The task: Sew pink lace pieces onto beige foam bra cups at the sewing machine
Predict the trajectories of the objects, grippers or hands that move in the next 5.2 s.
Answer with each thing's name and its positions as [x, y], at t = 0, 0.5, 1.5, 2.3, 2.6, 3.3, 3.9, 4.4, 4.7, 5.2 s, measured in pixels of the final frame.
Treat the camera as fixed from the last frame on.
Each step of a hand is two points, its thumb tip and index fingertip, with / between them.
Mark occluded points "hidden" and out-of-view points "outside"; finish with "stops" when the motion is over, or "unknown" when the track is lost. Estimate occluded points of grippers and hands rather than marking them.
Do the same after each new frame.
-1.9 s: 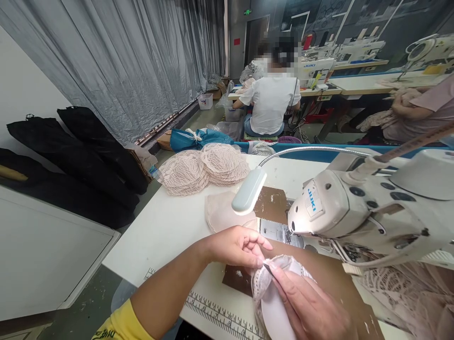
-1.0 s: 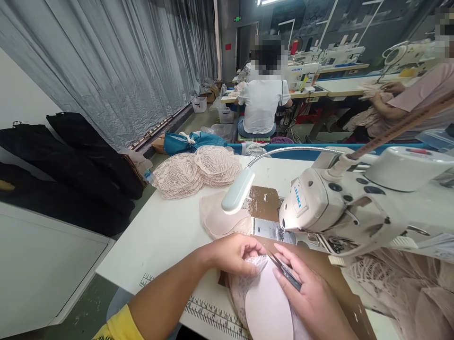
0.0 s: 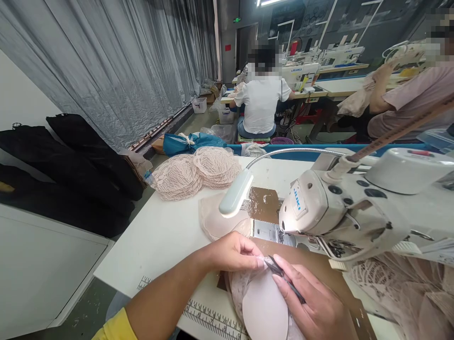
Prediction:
black thread snips: [284, 277] [275, 269] [302, 276] [289, 278] [288, 300] [277, 285] [282, 285] [284, 286] [284, 284] [299, 278]
foam bra cup with pink lace: [262, 302] [263, 305] [263, 303] [262, 309] [261, 317] [249, 315] [250, 314] [250, 312] [253, 311] [253, 307]
left hand: [267, 266]/[265, 269] [270, 268]/[260, 276] [267, 272]/[260, 272] [269, 275]/[265, 278] [272, 290]/[264, 290] [262, 282]/[244, 264] [264, 265]/[260, 257] [262, 278]/[247, 262] [261, 260]/[258, 257] [259, 249]/[261, 250]
right hand: [281, 280]/[275, 257] [279, 278]/[272, 259] [296, 274]/[290, 264] [281, 273]/[276, 273] [278, 296]/[269, 296] [265, 278]/[283, 299] [270, 278]/[282, 299] [269, 276]/[273, 289] [270, 275]/[273, 289] [288, 276]/[279, 257]

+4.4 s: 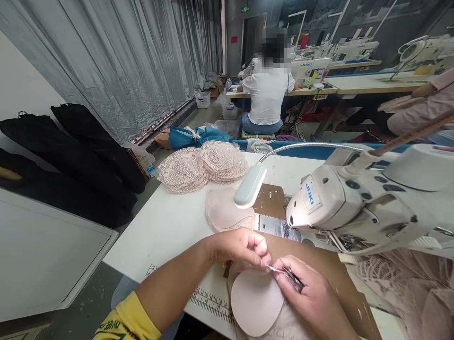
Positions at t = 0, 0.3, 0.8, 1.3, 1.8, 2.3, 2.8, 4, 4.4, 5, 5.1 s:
black thread snips: [291, 278] [291, 276] [306, 271] [296, 261] [266, 242] [302, 270] [298, 273] [298, 268] stops
foam bra cup with pink lace: [258, 300] [261, 299] [261, 295] [258, 291] [256, 286] [264, 286] [267, 269] [266, 261] [264, 259] stops
left hand: [272, 269]/[255, 254] [270, 252]/[267, 249] [269, 241]/[269, 243] [264, 230]/[261, 227] [259, 217]/[259, 217] [254, 251]/[263, 242] [278, 235]/[279, 229] [273, 248]/[287, 234] [290, 260]/[292, 241] [283, 253]/[292, 244] [282, 254]/[293, 244]
right hand: [276, 267]/[280, 280] [277, 267]/[279, 280] [295, 268]/[286, 250] [281, 257]/[275, 247] [259, 242]/[253, 239] [284, 263]/[302, 281] [310, 273]/[284, 255] [316, 268]/[287, 245] [310, 269]/[286, 246] [318, 265]/[290, 242] [314, 266]/[286, 244]

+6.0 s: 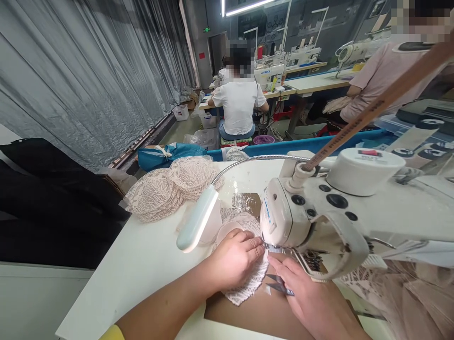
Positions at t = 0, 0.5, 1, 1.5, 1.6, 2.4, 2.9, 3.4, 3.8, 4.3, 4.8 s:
black thread snips: [279, 285] [284, 279] [282, 288] [288, 296] [286, 296] [278, 295] [277, 296] [288, 301] [287, 310] [281, 312] [278, 316]
foam bra cup with pink lace: [245, 265] [240, 265] outside outside outside outside outside outside outside outside outside
left hand: [256, 262]/[266, 252] [252, 255]/[259, 241] [262, 306]/[265, 268] [259, 301]/[253, 283] [259, 300]/[256, 287] [267, 306]/[265, 298] [274, 316]/[256, 312] [240, 284]/[239, 262] [256, 317]/[253, 304] [269, 323]/[264, 315] [271, 326]/[250, 323]
right hand: [297, 280]/[267, 257] [293, 278]/[269, 256] [270, 289]/[259, 261] [272, 292]/[260, 268] [272, 293]/[259, 269] [268, 296]/[255, 285] [264, 293]/[257, 293] [268, 295]/[270, 307] [273, 314]/[273, 322] [272, 314]/[261, 302] [267, 314]/[262, 316]

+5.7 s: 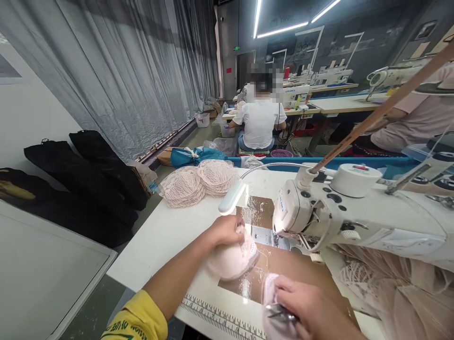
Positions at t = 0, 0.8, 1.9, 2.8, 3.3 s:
black thread snips: [281, 314] [277, 262] [275, 270] [274, 253] [270, 265]
foam bra cup with pink lace: [277, 304] [284, 294] stops
foam bra cup with pink lace: [233, 257] [231, 280] [239, 279] [239, 272] [240, 272]
left hand: [243, 239]/[245, 229] [263, 264]/[259, 257] [260, 280]/[262, 272] [261, 265]/[261, 265] [266, 268]/[260, 272]
right hand: [302, 322]/[290, 323] [263, 256]/[258, 261] [262, 266]/[259, 263] [276, 253]/[266, 251] [263, 261]/[259, 266]

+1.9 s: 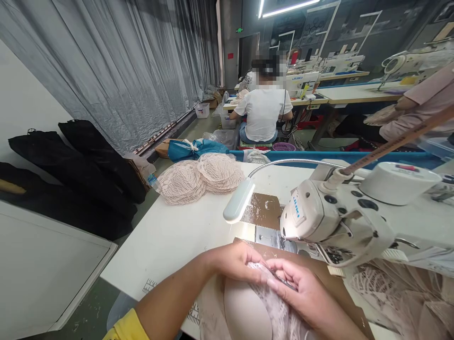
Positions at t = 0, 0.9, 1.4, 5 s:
black thread snips: [284, 279] [281, 258] [278, 274] outside
left hand: [268, 291]/[269, 279] [268, 273]/[268, 271] [275, 279]/[267, 280] outside/[315, 318]
right hand: [269, 274]/[265, 269] [285, 260]/[272, 256] [271, 269]/[266, 273] outside

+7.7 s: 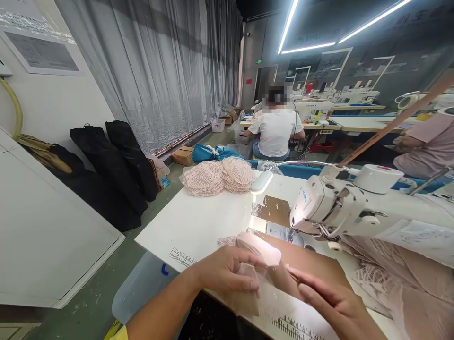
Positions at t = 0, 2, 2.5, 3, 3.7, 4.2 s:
black thread snips: [294, 278] [373, 310] stops
beige bra cup with lace and mesh: [262, 293] [200, 307] [297, 317] outside [281, 311] [280, 300]
left hand: [260, 288]/[265, 273] outside/[291, 336] [246, 284]/[249, 297] outside/[292, 313] [281, 283]/[270, 294] [256, 252]/[254, 274]

